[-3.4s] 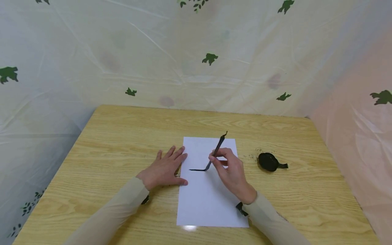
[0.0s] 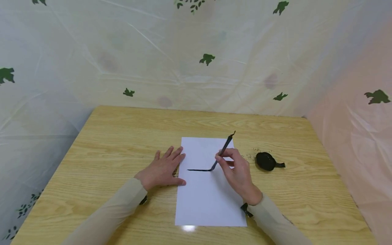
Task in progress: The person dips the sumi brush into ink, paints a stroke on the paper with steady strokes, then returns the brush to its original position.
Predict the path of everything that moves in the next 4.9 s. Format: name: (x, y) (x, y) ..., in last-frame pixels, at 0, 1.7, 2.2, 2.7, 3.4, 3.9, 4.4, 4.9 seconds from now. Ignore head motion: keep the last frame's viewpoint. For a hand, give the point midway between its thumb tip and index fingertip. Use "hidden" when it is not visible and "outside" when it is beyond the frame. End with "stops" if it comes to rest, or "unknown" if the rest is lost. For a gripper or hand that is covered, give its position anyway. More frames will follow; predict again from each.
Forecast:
dark sumi brush: (223, 150) (228, 151) (230, 151) (232, 152) (234, 152) (235, 151) (236, 151) (238, 152)
right hand: (219, 156) (224, 157) (226, 157) (227, 157) (229, 157) (230, 157) (232, 156) (234, 157)

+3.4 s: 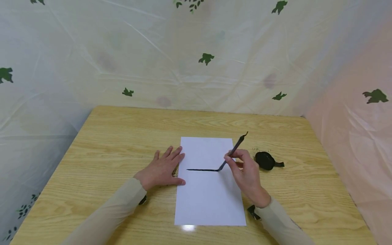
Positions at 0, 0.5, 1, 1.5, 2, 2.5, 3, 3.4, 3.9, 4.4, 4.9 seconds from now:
dark sumi brush: (233, 151) (234, 151) (236, 151) (238, 151) (240, 151) (242, 151) (244, 151) (245, 151) (248, 151) (249, 152) (252, 152)
right hand: (228, 156) (230, 156) (231, 156) (233, 156) (235, 156) (237, 156) (239, 156) (241, 156) (243, 156) (245, 156) (247, 155)

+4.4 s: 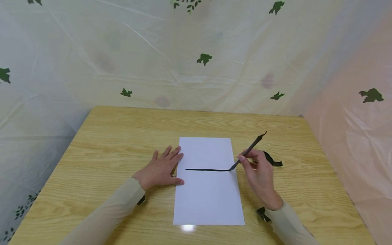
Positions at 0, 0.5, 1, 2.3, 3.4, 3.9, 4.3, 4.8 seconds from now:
dark sumi brush: (247, 151) (250, 151) (263, 148) (308, 148) (309, 149) (299, 159) (285, 169) (277, 174)
right hand: (243, 156) (245, 155) (256, 151) (297, 149) (301, 146) (293, 156) (286, 166) (281, 175)

